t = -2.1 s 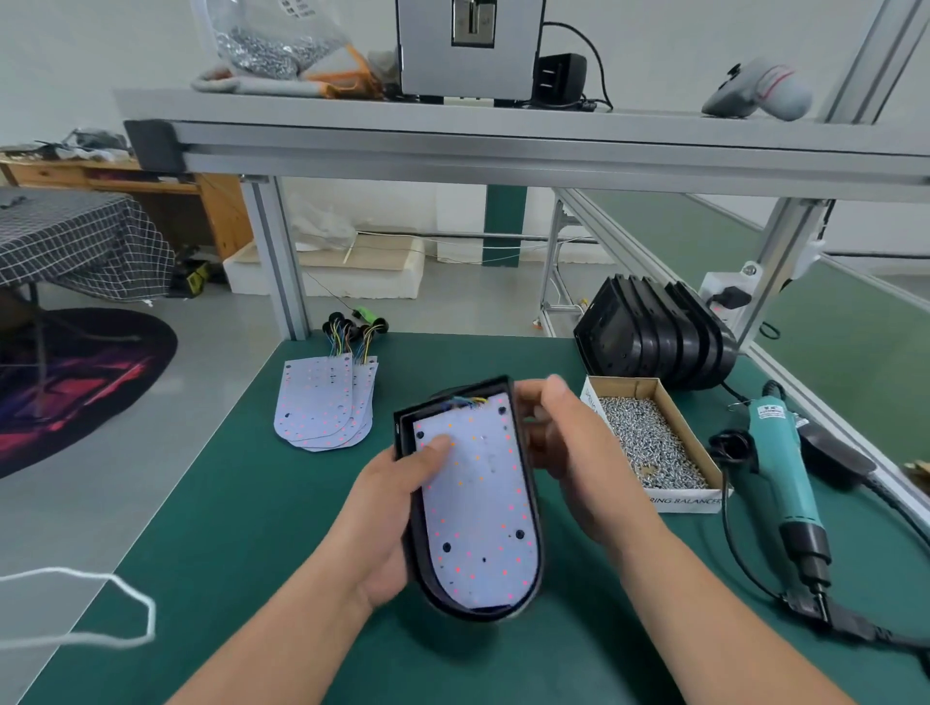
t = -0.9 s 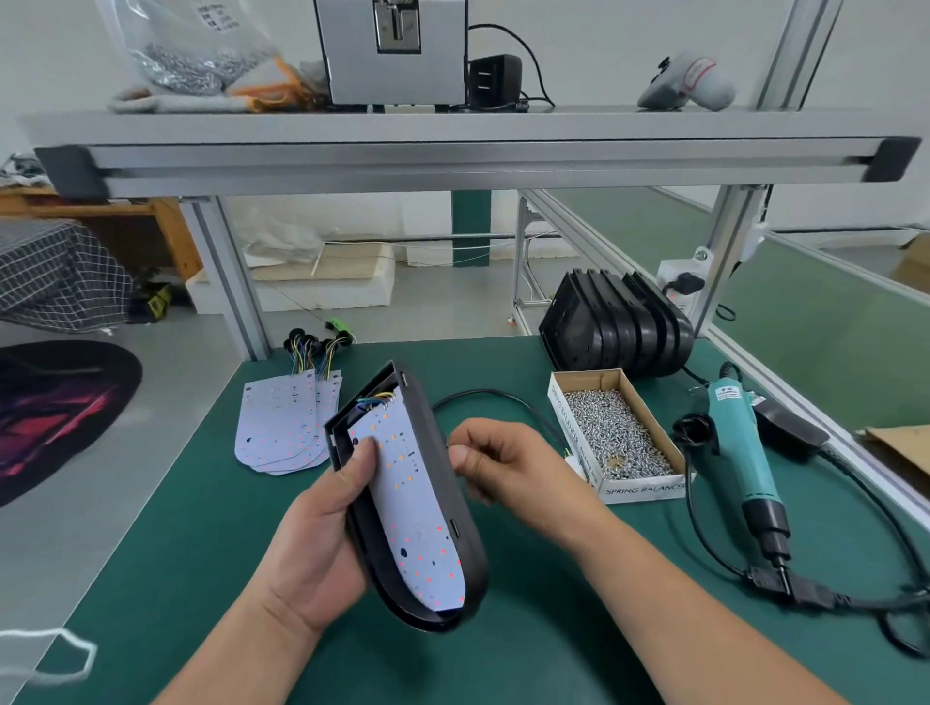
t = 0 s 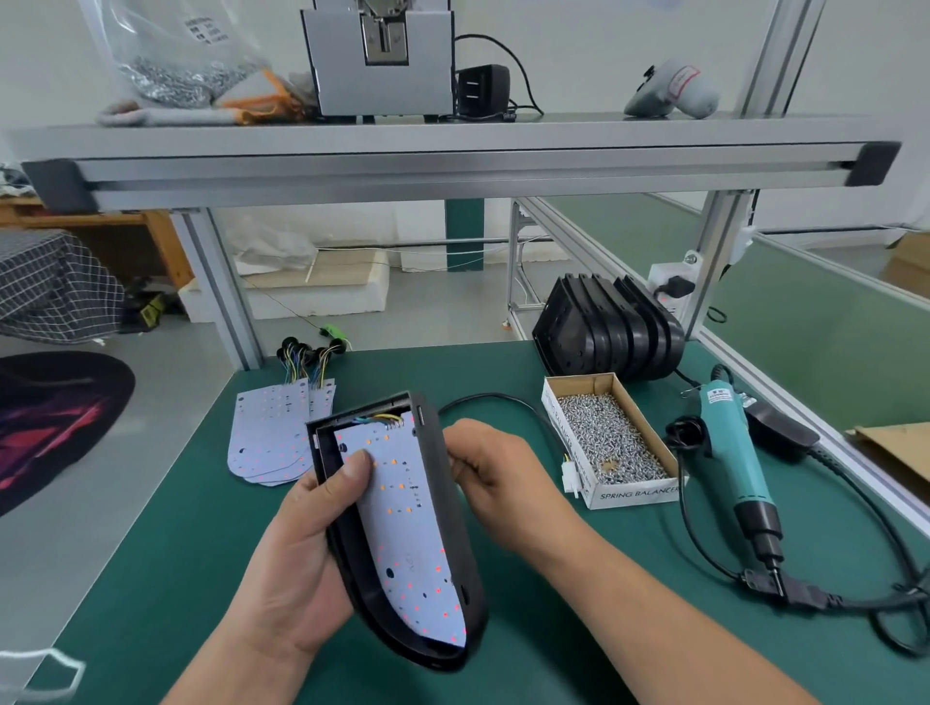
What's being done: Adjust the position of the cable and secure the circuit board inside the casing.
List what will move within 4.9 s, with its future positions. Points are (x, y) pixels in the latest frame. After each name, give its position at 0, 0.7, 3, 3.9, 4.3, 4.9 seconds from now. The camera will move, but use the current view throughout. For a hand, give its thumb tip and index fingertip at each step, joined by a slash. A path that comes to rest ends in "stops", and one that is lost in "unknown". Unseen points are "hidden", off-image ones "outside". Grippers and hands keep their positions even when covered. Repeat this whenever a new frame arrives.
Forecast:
black casing with white circuit board: (400, 529) (404, 538) (378, 545) (409, 532) stops
black cable with white connector: (494, 395) (496, 395) (488, 401) (468, 390) stops
left hand: (363, 459)/(397, 440) (371, 469)/(401, 448) (401, 489)/(416, 475) (387, 472)/(379, 435) (390, 466)/(377, 428) (382, 477)/(378, 432)
right hand: (445, 453)/(431, 475) (455, 456)/(448, 477) (422, 468)/(405, 441) (445, 449)/(425, 426) (439, 452)/(420, 428) (430, 453)/(417, 432)

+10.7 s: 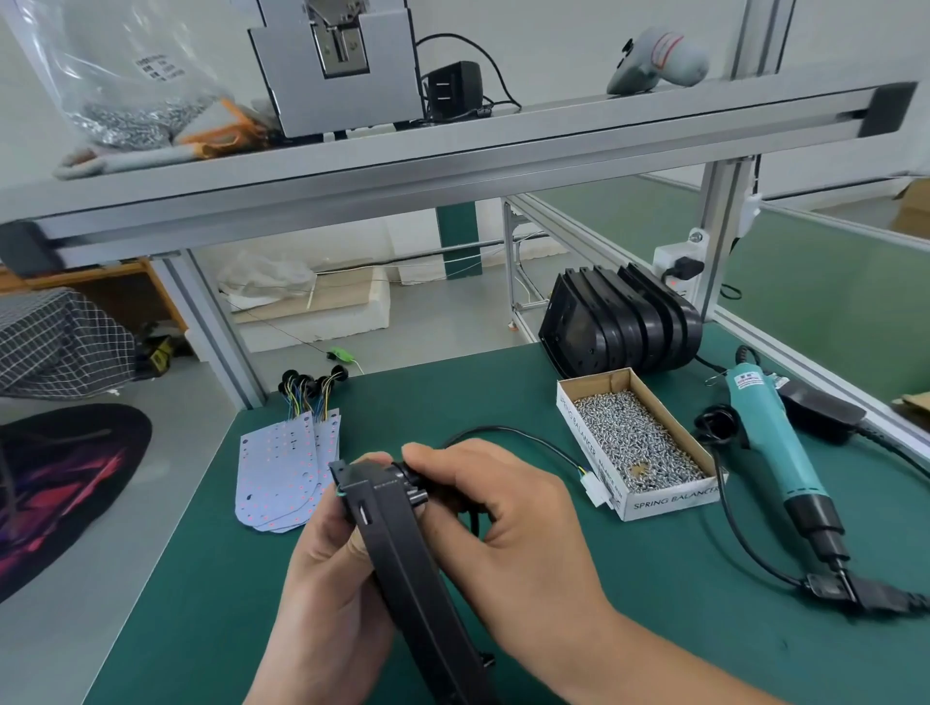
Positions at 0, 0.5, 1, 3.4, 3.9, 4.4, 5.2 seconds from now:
black casing with white circuit board: hidden hidden hidden hidden (454, 579) (473, 609) (467, 589)
black cable with white connector: (497, 427) (501, 425) hidden (470, 563) (432, 506) (400, 456) (385, 460)

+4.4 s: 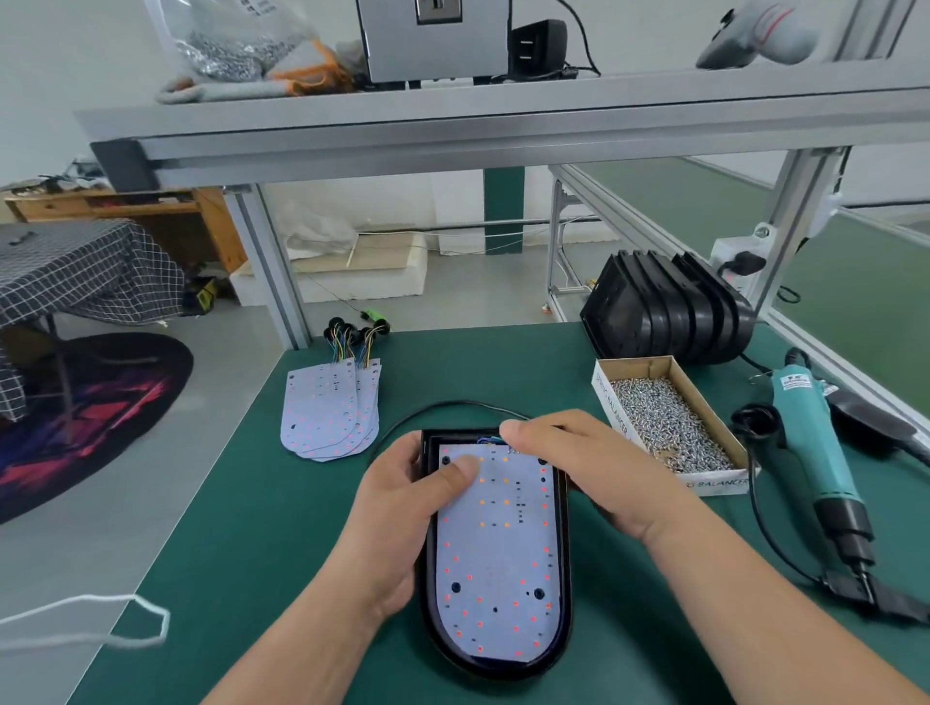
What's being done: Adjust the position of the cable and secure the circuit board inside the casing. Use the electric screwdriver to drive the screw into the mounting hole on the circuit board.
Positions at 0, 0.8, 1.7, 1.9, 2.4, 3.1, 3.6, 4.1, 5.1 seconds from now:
black casing with white circuit board: (496, 549) (488, 533) (514, 557) (533, 570) (550, 563) (576, 558) stops
black cable with white connector: (443, 403) (428, 405) (435, 406) (419, 410) stops
teal electric screwdriver: (818, 452) (818, 452) (818, 452) (818, 452) (817, 447) (886, 433) (894, 451) (897, 450) (890, 446)
left hand: (473, 463)/(470, 449) (461, 454)/(467, 432) (482, 478)/(480, 457) (498, 480)/(493, 464) (493, 486)/(471, 426) (517, 456)/(482, 402) (674, 449)/(672, 460) (674, 453)/(677, 453) (660, 406)/(656, 430)
right hand: (501, 431)/(513, 460) (504, 482)/(472, 482) (560, 439)/(536, 447) (586, 393)/(562, 398) (779, 460)/(835, 444) (860, 436)/(844, 433) (841, 435)/(858, 443) (843, 435)/(855, 438) (841, 428)/(845, 434)

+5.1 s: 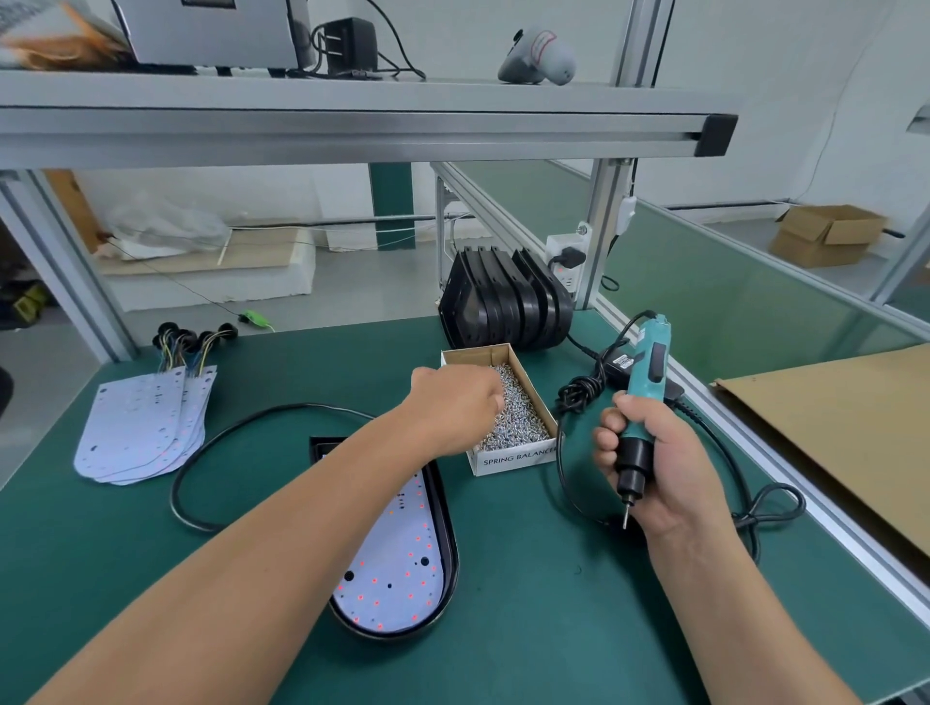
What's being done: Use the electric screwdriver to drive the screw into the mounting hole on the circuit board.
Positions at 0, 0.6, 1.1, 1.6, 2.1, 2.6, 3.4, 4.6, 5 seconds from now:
teal electric screwdriver: (642, 407) (631, 376) (491, 343) (487, 382) (487, 387) (487, 387) (486, 387) (503, 405) (470, 437)
small silver screw: hidden (421, 423) (383, 483) (386, 495) (402, 507) (405, 509) (396, 510) (411, 516) (396, 577)
left hand: (486, 391)/(484, 414) (429, 433)/(426, 435) (363, 485)/(378, 484) (356, 510)/(376, 494) (370, 534)/(381, 510) (375, 534)/(382, 512) (361, 530)/(367, 510) (355, 492)/(331, 486) (349, 531)/(349, 527)
right hand: (613, 397)/(617, 401) (586, 373)/(590, 365) (492, 293)/(479, 312) (533, 319)/(479, 339) (531, 328)/(482, 356) (531, 328)/(484, 358) (478, 340)/(464, 345) (482, 362)/(483, 371) (441, 407)/(446, 406)

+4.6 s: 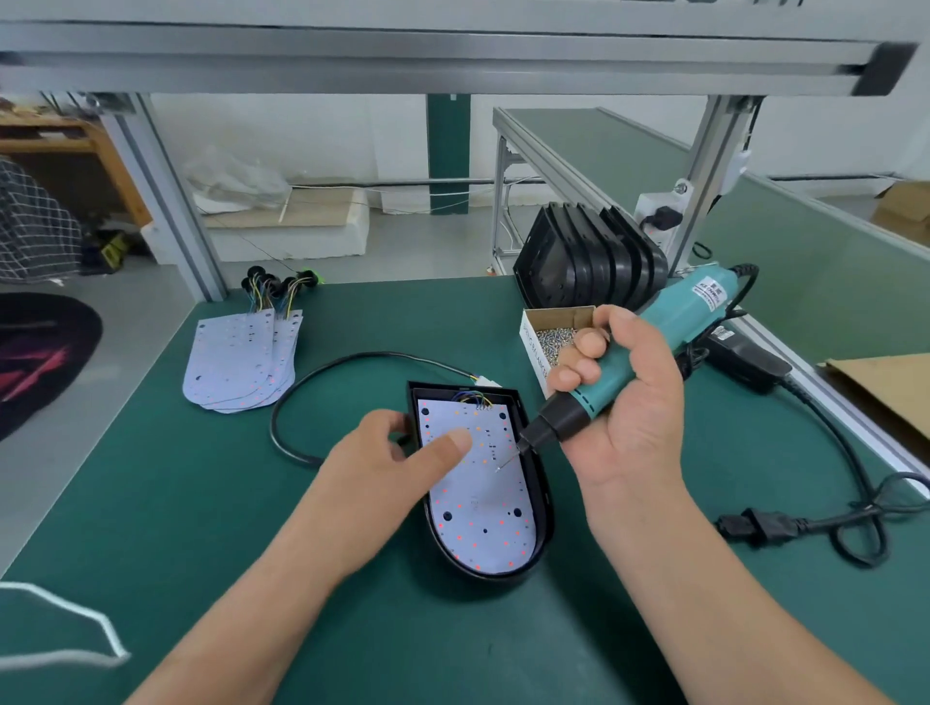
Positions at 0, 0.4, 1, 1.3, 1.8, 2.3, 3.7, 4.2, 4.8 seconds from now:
teal electric screwdriver: (634, 356) (602, 383) (591, 370) (582, 366) (589, 367) (657, 359) (622, 327) (627, 333) (612, 341)
small silver screw: (498, 468) (483, 525) stops
left hand: (461, 435)/(425, 431) (446, 474)/(440, 471) (447, 474)/(434, 468) (444, 474)/(430, 473) (446, 474)/(424, 476) (373, 413)/(387, 408) (445, 439)/(452, 424) (454, 442)/(455, 425) (445, 435)/(445, 426)
right hand: (598, 314)/(599, 323) (553, 357)/(557, 357) (518, 378)/(522, 372) (488, 406)/(508, 412) (499, 412)/(490, 385) (619, 326)/(620, 322) (591, 280)/(595, 285) (595, 288)/(599, 293) (608, 282)/(586, 304)

